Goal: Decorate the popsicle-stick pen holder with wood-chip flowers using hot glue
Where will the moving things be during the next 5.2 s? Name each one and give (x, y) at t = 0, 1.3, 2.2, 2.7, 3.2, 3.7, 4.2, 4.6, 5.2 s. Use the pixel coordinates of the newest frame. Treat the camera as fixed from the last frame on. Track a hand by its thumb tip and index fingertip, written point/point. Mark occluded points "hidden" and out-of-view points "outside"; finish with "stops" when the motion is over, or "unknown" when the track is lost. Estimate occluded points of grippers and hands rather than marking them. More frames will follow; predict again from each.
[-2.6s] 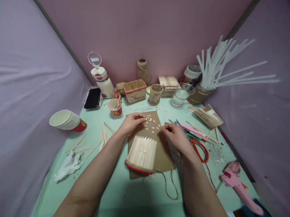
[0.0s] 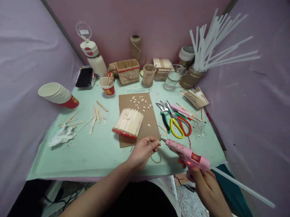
pink hot glue gun: (191, 158) (193, 159) (193, 161) (212, 148) (209, 149) stops
small wood-chip petal: (159, 143) (160, 143) (160, 144) (160, 144) (154, 145) (151, 145) (156, 142) stops
small wood-chip petal: (149, 125) (149, 125) (149, 125) (149, 125) (149, 125) (148, 127) (158, 141) (158, 143) (158, 144)
left hand: (160, 141)/(158, 143) (162, 142)/(159, 144) (163, 142)/(159, 143) (161, 143)/(158, 144) (155, 146)/(153, 147) (153, 143)/(151, 145) (158, 142)/(156, 143) stops
right hand: (190, 164)/(179, 164) (194, 166)/(185, 170) (194, 169)/(191, 181) (207, 152)/(203, 153) (177, 131)/(174, 129) (152, 126)/(151, 128) (159, 139)/(159, 140) (159, 142)/(159, 143) (158, 142)/(159, 143)

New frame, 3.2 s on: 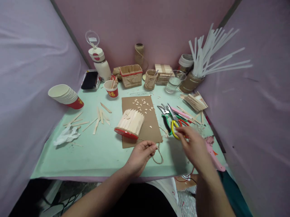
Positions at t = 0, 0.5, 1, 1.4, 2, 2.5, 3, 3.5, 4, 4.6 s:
small wood-chip petal: (150, 127) (150, 128) (160, 142) (160, 144) stops
right hand: (179, 132)/(175, 131) (154, 127)/(153, 130) (161, 140)/(161, 141) (161, 142)/(161, 143) (161, 143)/(161, 144) (160, 143)/(161, 144) (161, 143)/(162, 144) (162, 142)/(161, 142) (161, 143)/(161, 146) (160, 144)/(160, 148)

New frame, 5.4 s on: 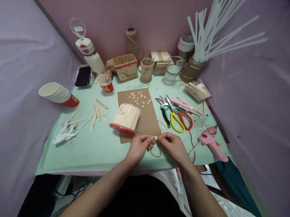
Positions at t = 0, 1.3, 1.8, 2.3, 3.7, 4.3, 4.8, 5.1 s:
pink hot glue gun: (210, 142) (210, 142) (214, 134) (144, 107) (139, 107) (140, 107) (149, 110) (159, 109)
small wood-chip petal: (155, 138) (122, 142) (82, 111) (90, 118) (89, 117) (89, 117) (91, 118) (92, 117)
small wood-chip petal: (157, 138) (123, 144) (83, 112) (90, 119) (88, 118) (88, 118) (90, 119) (91, 118)
left hand: (155, 136)/(156, 142) (122, 140)/(121, 147) (81, 109)/(85, 116) (86, 115)/(90, 123) (88, 116)/(89, 118) (88, 116)/(89, 118) (90, 116)/(91, 119) (90, 115)/(92, 120)

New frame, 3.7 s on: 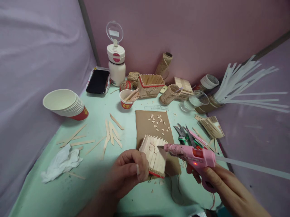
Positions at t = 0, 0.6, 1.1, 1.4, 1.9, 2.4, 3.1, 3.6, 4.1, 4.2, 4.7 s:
pink hot glue gun: (194, 158) (194, 158) (198, 160) (217, 166) (219, 179) (230, 190) outside stops
small wood-chip petal: (138, 170) (138, 170) (139, 169) (140, 168) (149, 167) (182, 201) (185, 209) (179, 197) (176, 195) (176, 195) (177, 193)
small wood-chip petal: (138, 172) (138, 172) (139, 172) (140, 171) (150, 169) (184, 203) (187, 212) (181, 200) (178, 197) (178, 197) (179, 195)
left hand: (138, 168)/(139, 172) (137, 167)/(138, 171) (138, 166)/(139, 171) (139, 165)/(138, 172) (151, 166)/(147, 174) (186, 203)/(178, 202) (186, 208)/(179, 205) (178, 195)/(174, 199) (178, 197)/(169, 196) (176, 196)/(169, 195) (176, 197)/(171, 194)
right hand: (201, 169)/(194, 173) (201, 170)/(193, 172) (207, 174)/(196, 161) (216, 175)/(199, 162) (215, 178)/(216, 175) outside/(215, 212) outside/(185, 210) (183, 202)/(181, 199) (177, 202)/(176, 198) (178, 203)/(175, 198) (178, 198)/(177, 196)

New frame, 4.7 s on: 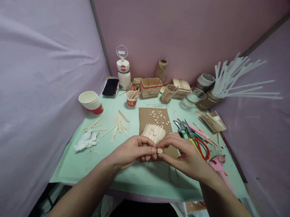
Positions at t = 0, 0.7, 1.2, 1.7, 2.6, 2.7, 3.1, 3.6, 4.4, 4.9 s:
small wood-chip petal: (159, 150) (152, 147) (146, 145) (147, 139) (160, 137) (161, 137) (166, 132) (162, 127) (155, 129) (154, 129)
small wood-chip petal: (161, 151) (153, 149) (147, 147) (147, 141) (161, 137) (162, 137) (167, 132) (163, 127) (156, 130) (154, 130)
left hand: (158, 151)/(156, 152) (150, 142)/(152, 140) (142, 133)/(144, 135) (140, 131)/(142, 132) (149, 141)/(151, 139) (150, 142)/(151, 141) (147, 144)/(148, 145) (153, 156)/(150, 119) (151, 153)/(151, 121) (151, 153)/(151, 120)
right hand: (161, 154)/(159, 151) (163, 145)/(163, 141) (153, 146)/(153, 138) (148, 146)/(149, 139) (163, 138)/(160, 139) (163, 137)/(161, 138) (168, 132)/(166, 134) (166, 127)/(162, 127) (163, 130)/(157, 130) (161, 130)/(154, 129)

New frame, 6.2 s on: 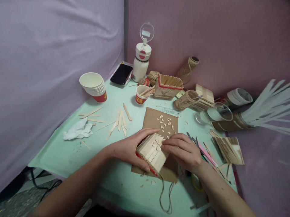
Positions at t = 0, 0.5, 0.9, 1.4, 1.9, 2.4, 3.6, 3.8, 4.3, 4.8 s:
popsicle-stick pen holder: hidden hidden (153, 154) (157, 155) (165, 177) (164, 179) (166, 180) (165, 176) (165, 174) (162, 166)
small wood-chip petal: (161, 145) (161, 145) (161, 146) (164, 148) (172, 172) (170, 174) (171, 174) (170, 170) (169, 165) (165, 157)
small wood-chip petal: (161, 146) (161, 147) (162, 148) (164, 150) (173, 174) (171, 176) (171, 176) (170, 172) (169, 168) (166, 159)
right hand: (171, 151)/(161, 148) (171, 152)/(162, 148) (176, 149)/(170, 146) (170, 151)/(168, 139) (179, 178)/(177, 154) (174, 179)/(170, 155) (174, 178)/(171, 153) (178, 171)/(174, 149) (171, 167)/(169, 147) (219, 164)/(216, 148)

